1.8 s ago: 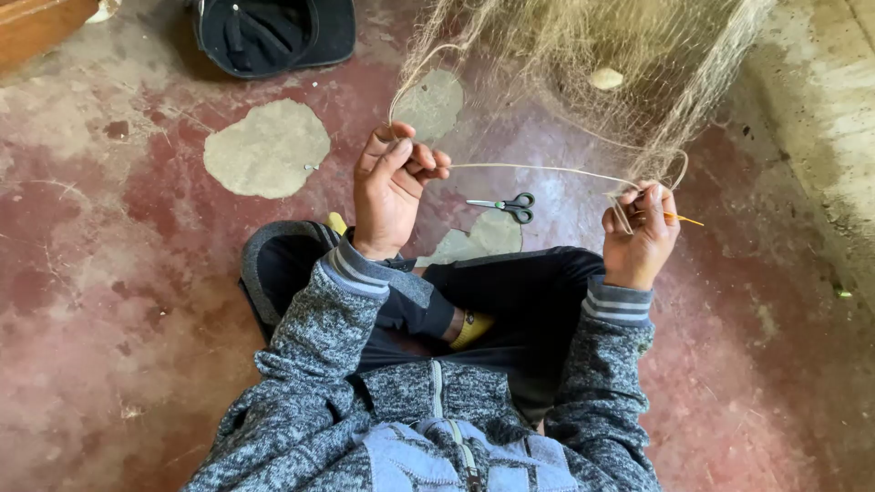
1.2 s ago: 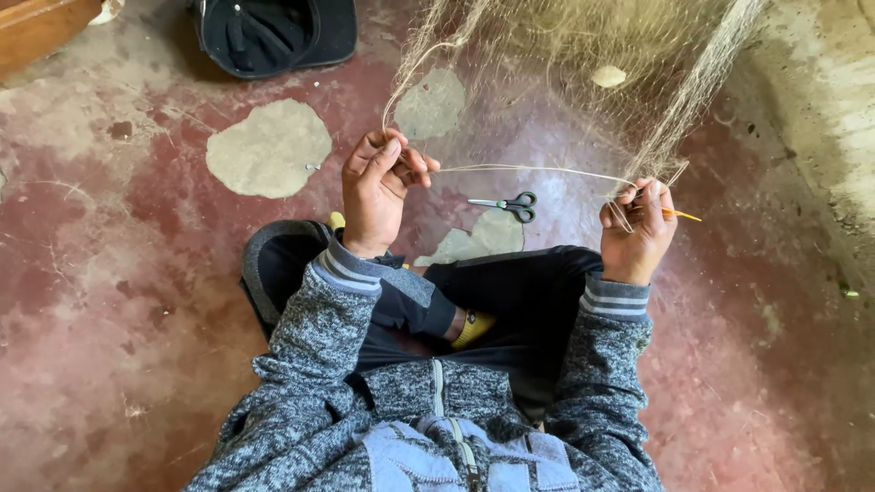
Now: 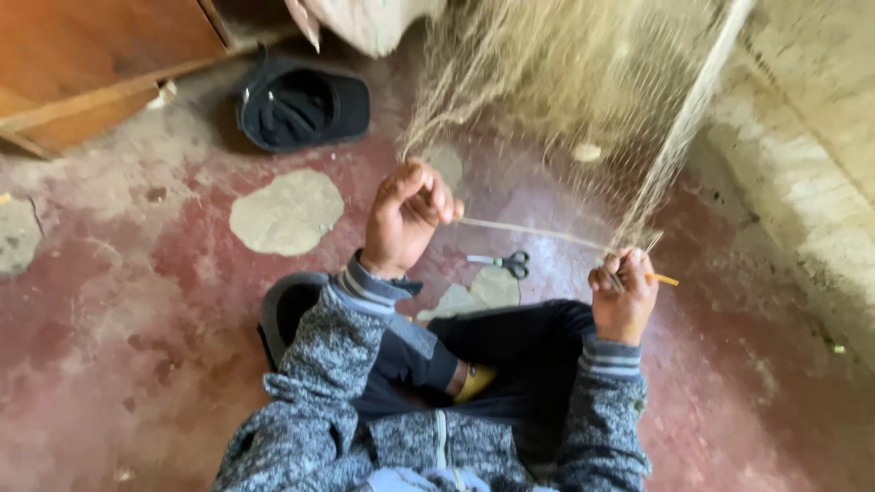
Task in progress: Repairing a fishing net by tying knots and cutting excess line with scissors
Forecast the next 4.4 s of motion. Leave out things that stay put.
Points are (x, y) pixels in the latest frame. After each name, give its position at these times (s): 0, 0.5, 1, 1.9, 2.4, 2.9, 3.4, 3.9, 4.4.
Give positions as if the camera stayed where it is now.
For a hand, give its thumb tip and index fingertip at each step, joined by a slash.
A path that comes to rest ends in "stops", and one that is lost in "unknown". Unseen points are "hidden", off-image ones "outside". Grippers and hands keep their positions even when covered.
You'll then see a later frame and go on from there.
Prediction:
pale nylon fishing net: (574, 82) (587, 22) (593, 6) (571, 14) (541, 7) (521, 17) (482, 17) (485, 18) (476, 26)
black-handled scissors: (503, 262) (503, 262) (503, 262) (503, 262) (503, 262) (498, 263) (481, 257) (472, 267) (525, 221)
yellow netting needle: (654, 276) (643, 273) (633, 273) (620, 265) (493, 286) (405, 301) stops
left hand: (418, 171)/(428, 188) (422, 164)/(432, 173) (430, 160)/(448, 132) (415, 170)/(424, 175) (435, 169)/(439, 177) (424, 164)/(429, 173) (410, 160)/(415, 169) (401, 154)/(407, 165) (393, 157)/(401, 164)
right hand: (639, 253)/(626, 253) (623, 250)/(612, 249) (611, 251)/(600, 251) (610, 247)/(595, 244) (551, 247)/(537, 247) (505, 271)/(510, 255) (487, 264)/(497, 263) (476, 279)/(464, 274) (549, 273)/(549, 218)

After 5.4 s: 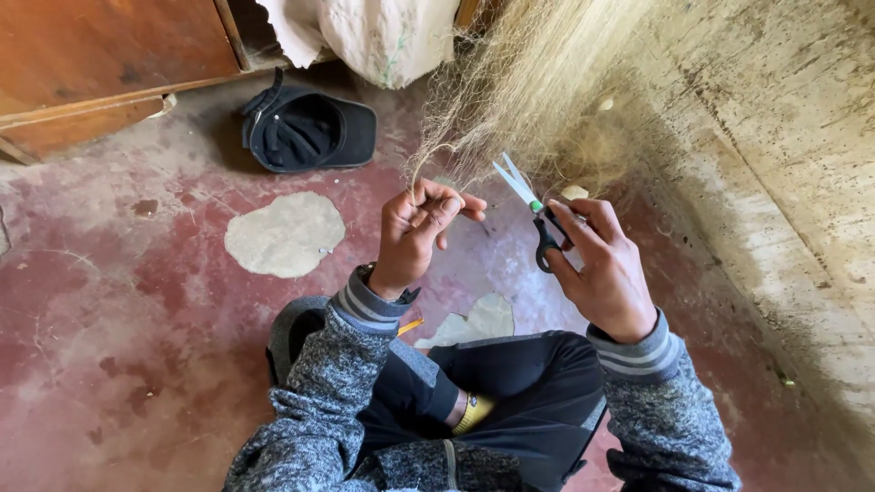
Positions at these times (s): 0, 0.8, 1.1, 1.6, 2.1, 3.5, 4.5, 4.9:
pale nylon fishing net: (536, 82) (533, 78) (538, 78) (533, 81) (536, 82) (532, 90) (536, 98) (551, 100)
black-handled scissors: (539, 212) (537, 209) (541, 212) (551, 245) (474, 289) (479, 307) stops
yellow netting needle: (409, 327) (409, 327) (409, 327) (409, 327) (409, 327) (403, 337) (535, 214) (556, 235)
left hand: (454, 201)/(460, 204) (453, 202)/(460, 207) (454, 203)/(461, 208) (449, 201)/(455, 207) (437, 186)/(441, 196) (436, 189)/(443, 197) (439, 194)/(442, 204) (461, 179)/(469, 181)
right hand: (550, 247)/(552, 205) (550, 239)/(552, 198) (553, 246)/(553, 204) (557, 281)/(562, 236) (477, 311)/(480, 291) (394, 338)/(399, 328) (528, 220)/(508, 233) (539, 242)/(520, 250)

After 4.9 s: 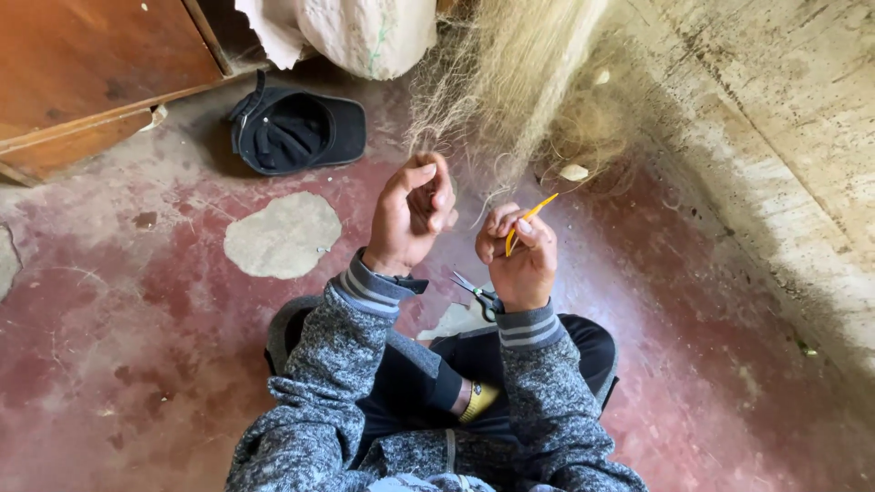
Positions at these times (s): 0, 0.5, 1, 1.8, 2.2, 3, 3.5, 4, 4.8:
pale nylon fishing net: (520, 75) (532, 73) (527, 71) (531, 50) (514, 63) (468, 61) (477, 68) (462, 65) (444, 75)
yellow netting needle: (526, 217) (560, 231) (541, 231) (555, 199) (606, 165) (397, 178) (395, 184) (497, 136) (550, 123)
left hand: (433, 166)/(443, 167) (446, 153)/(453, 167) (452, 161)/(458, 175) (480, 150)/(492, 156) (475, 156)/(483, 142) (455, 161)/(451, 132) (454, 160)/(453, 139) (439, 160)/(443, 121) (425, 161)/(427, 170)
right hand: (521, 225)/(503, 235) (526, 228)/(508, 235) (522, 229)/(505, 236) (531, 212)/(512, 219) (595, 179)/(570, 168) (460, 202)/(464, 200) (453, 210)/(460, 213) (529, 144)/(525, 144) (554, 126)/(550, 126)

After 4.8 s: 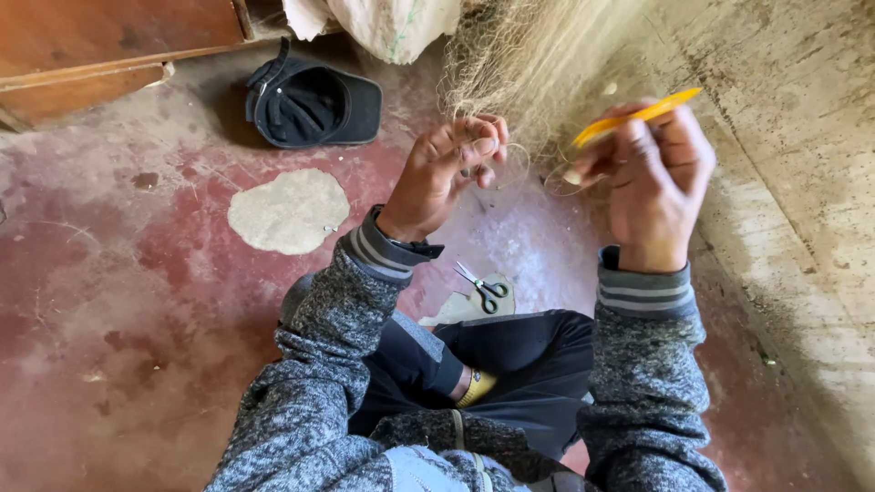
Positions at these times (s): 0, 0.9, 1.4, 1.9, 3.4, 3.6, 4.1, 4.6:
pale nylon fishing net: (526, 61) (537, 89) (543, 86) (555, 75) (562, 74) stops
yellow netting needle: (636, 116) (761, 119) (827, 120) (549, 121) (428, 301) (455, 329) (496, 236) (527, 164)
left hand: (493, 143)/(493, 152) (474, 140)/(482, 151) (475, 142)/(488, 144) (478, 141)/(480, 148) (496, 152)/(498, 154) (499, 148)/(502, 154) (503, 157)/(504, 162) (507, 161)/(507, 166)
right hand: (625, 121)/(618, 122) outside/(833, 118) (869, 133)/(819, 123) (561, 134)/(544, 115) (433, 286)/(425, 290) (470, 316)/(443, 315) (568, 200)/(553, 229) (532, 170)/(535, 157)

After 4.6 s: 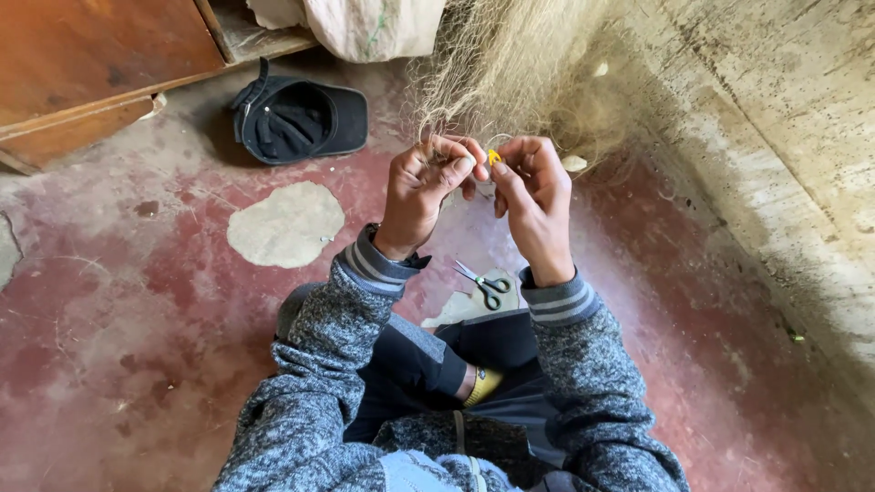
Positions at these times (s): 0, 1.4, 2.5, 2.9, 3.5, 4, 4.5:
pale nylon fishing net: (520, 68) (518, 72) (533, 82) (536, 82) (543, 80) (559, 80) (562, 76)
yellow netting needle: (494, 160) (530, 215) (508, 296) (496, 306) (477, 324) (489, 328) (542, 325)
left hand: (470, 160)/(471, 165) (455, 141)/(456, 140) (469, 129)/(480, 135) (473, 131)/(480, 140) (485, 139)/(491, 142) (503, 143)/(507, 145) (503, 125)/(503, 115)
right hand: (498, 166)/(502, 152) (498, 215)/(502, 186) (482, 289)/(468, 284) (473, 300)/(458, 292) (461, 319)/(448, 309) (474, 324)/(460, 314) (520, 316)/(505, 306)

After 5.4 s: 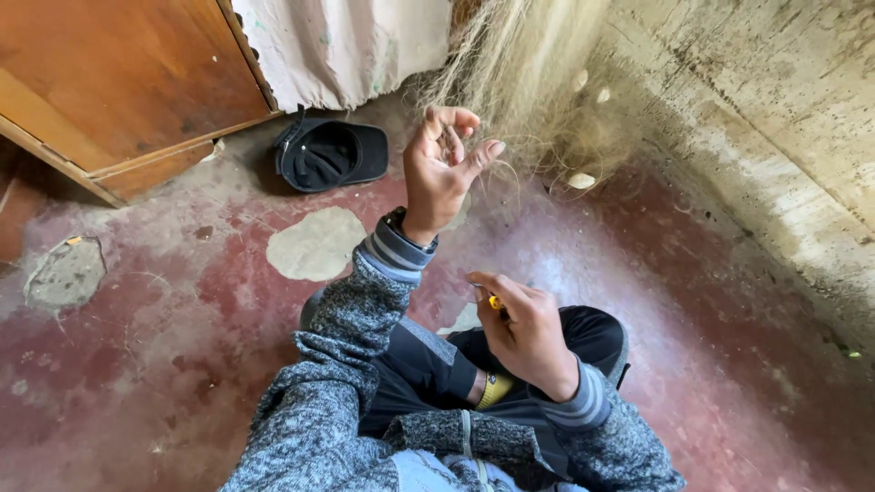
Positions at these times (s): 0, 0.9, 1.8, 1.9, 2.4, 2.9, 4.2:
pale nylon fishing net: (526, 75) (529, 72) (502, 18) (504, 16) (511, 14) (519, 17) (528, 26)
yellow netting needle: (495, 302) (575, 262) (458, 88) (450, 89) (450, 89) (540, 58) (548, 135)
left hand: (500, 141)/(474, 122) (482, 128)/(486, 132) (431, 82)/(435, 92) (431, 81)/(435, 90) (443, 91)/(450, 104) (448, 89)/(451, 104) (445, 87)/(449, 97)
right hand: (479, 294)/(467, 282) (580, 258)/(548, 215) (465, 88)/(452, 95) (458, 88)/(446, 92) (461, 94)/(460, 65) (535, 59)/(534, 59) (550, 140)/(548, 108)

